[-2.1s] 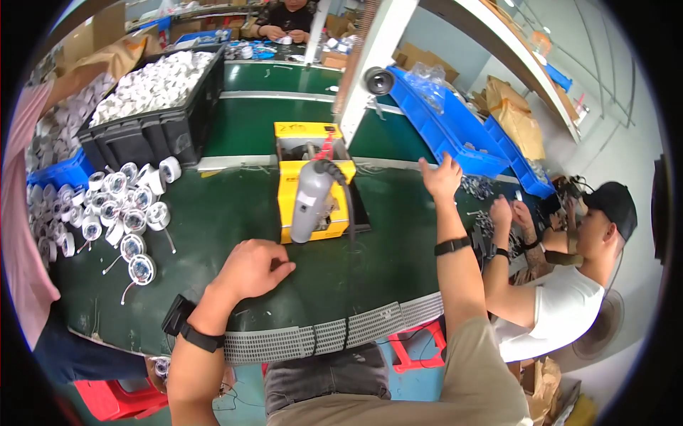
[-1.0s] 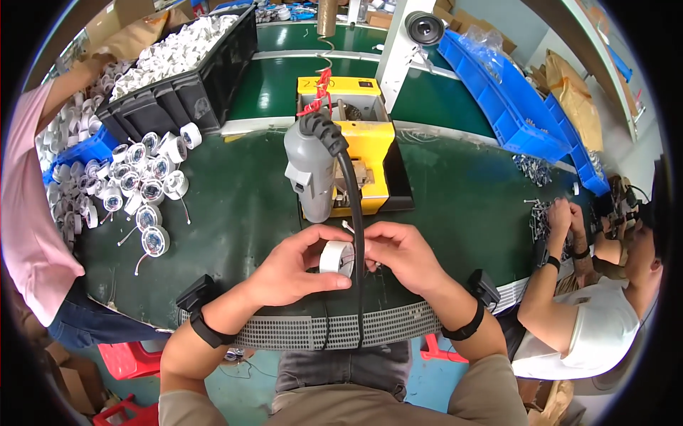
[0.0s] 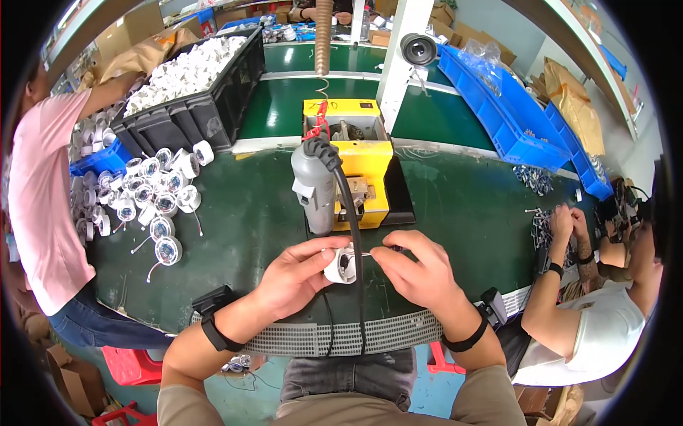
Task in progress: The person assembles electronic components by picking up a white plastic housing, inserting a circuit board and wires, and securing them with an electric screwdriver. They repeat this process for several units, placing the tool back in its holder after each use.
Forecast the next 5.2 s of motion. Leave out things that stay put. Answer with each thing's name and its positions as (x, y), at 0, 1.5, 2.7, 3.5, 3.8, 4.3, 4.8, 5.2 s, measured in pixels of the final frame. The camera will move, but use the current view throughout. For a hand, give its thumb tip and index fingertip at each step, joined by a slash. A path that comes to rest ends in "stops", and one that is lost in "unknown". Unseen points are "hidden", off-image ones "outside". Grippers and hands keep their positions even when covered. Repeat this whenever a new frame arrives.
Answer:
grey electric screwdriver: (315, 186) (338, 173) (431, 141) (432, 139) (429, 192) (414, 198) (366, 201) (366, 201)
white round housing with wired circuit board: (340, 265) (329, 267) (330, 259) (329, 258) (328, 259) (326, 259) (245, 226) (173, 213)
white round housing with wired circuit board: hidden hidden hidden hidden hidden hidden (518, 222) (493, 210)
right hand: (383, 258)/(382, 252) (304, 206)/(334, 149) (398, 135)/(394, 128) (392, 139)/(389, 134) (390, 194)/(380, 176) (367, 210)/(363, 190) (426, 201)/(439, 174) (489, 213)/(497, 203)

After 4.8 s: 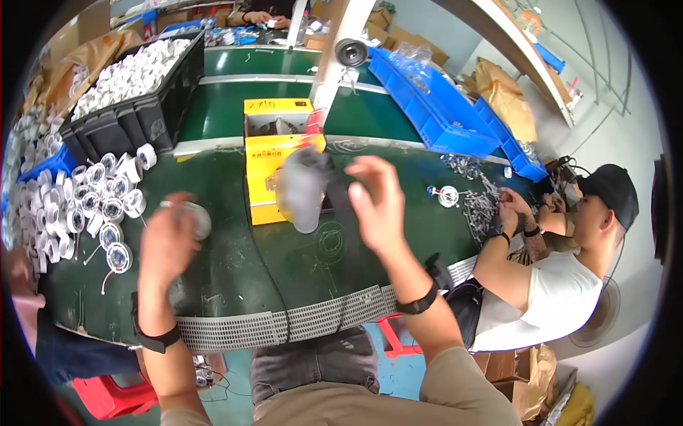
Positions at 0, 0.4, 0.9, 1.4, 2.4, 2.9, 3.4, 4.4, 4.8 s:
grey electric screwdriver: (303, 190) (303, 190) (303, 190) (303, 190) (303, 190) (303, 190) (303, 190) (374, 127) (365, 122)
white round housing with wired circuit board: (192, 220) (122, 216) stops
white round housing with wired circuit board: (448, 196) (424, 194) (293, 253) (280, 245) (286, 247) (291, 244) (292, 251) (283, 253) (282, 250)
left hand: (188, 219)/(179, 203) (229, 260)/(225, 255) (302, 277)/(296, 230) (284, 268)/(282, 222) (275, 238)/(289, 229) (276, 251)/(287, 231) (286, 257)/(294, 214) (289, 252)/(295, 237) (288, 249)/(293, 235)
right hand: (359, 185)/(369, 161) (420, 197)/(427, 188) (324, 231)/(317, 207) (305, 245)/(293, 232) (296, 255)/(299, 239) (308, 256)/(305, 239) (299, 257)/(304, 239) (332, 123)/(331, 109) (324, 119)/(323, 109)

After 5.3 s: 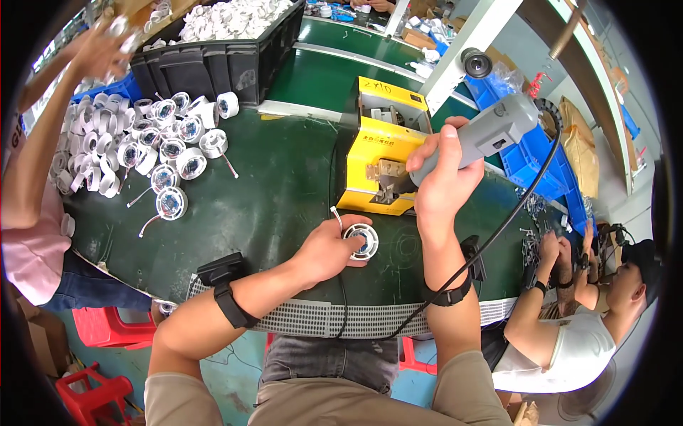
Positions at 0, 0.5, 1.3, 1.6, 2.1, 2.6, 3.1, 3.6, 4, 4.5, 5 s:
grey electric screwdriver: (480, 136) (482, 139) (458, 195) (449, 192) (457, 186) (417, 164) (398, 173) (422, 177) (359, 190) (370, 192) (386, 171)
white round housing with wired circuit board: (361, 242) (361, 240) (358, 238) (358, 237) (227, 162) stops
left hand: (362, 240)/(370, 226) (362, 237)/(368, 225) (360, 232)/(366, 224) (362, 229)/(367, 222) (281, 182)/(281, 149) (284, 182)/(276, 165) (336, 213)/(341, 214) (451, 409)/(453, 390) outside unknown
right hand: (449, 127)/(446, 120) (451, 127)/(446, 122) (424, 193)/(421, 173) (409, 195)/(408, 177) (429, 184)/(431, 170) (397, 175)/(407, 157) (362, 203)/(386, 173) (374, 206)/(393, 178) (340, 225)/(364, 187) (353, 224)/(370, 187) (346, 216)/(371, 184)

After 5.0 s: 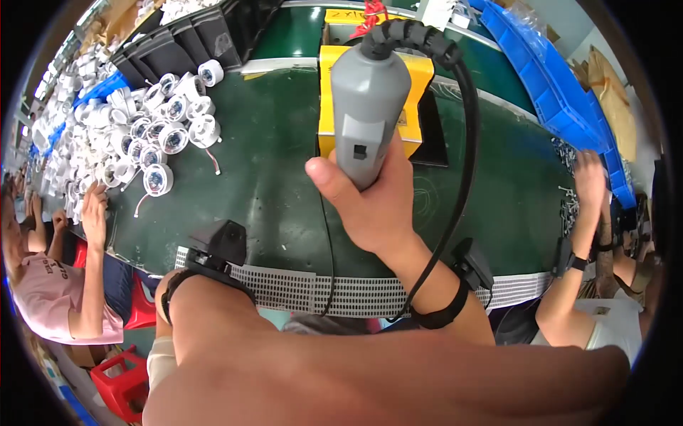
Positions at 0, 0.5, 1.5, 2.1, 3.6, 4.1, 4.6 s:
grey electric screwdriver: (367, 112) (331, 84) (331, 84) (331, 84) (331, 84) (331, 84) (341, 82)
white round housing with wired circuit board: hidden (595, 160) (402, 206) (371, 197) (376, 197) (381, 205) (360, 224)
right hand: (305, 170)/(344, 129) (401, 140)/(428, 84) (406, 260)/(432, 158) (412, 206)/(404, 206) (400, 200)/(398, 184) (384, 207)/(398, 178) (299, 143)/(330, 101)

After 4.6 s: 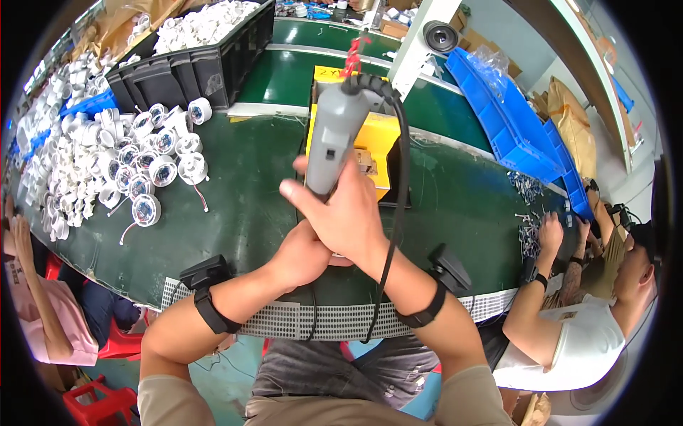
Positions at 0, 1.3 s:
grey electric screwdriver: (335, 136) (442, 169)
white round housing with wired circuit board: (339, 257) (342, 233)
right hand: (291, 185)/(317, 149) (394, 171)/(407, 142)

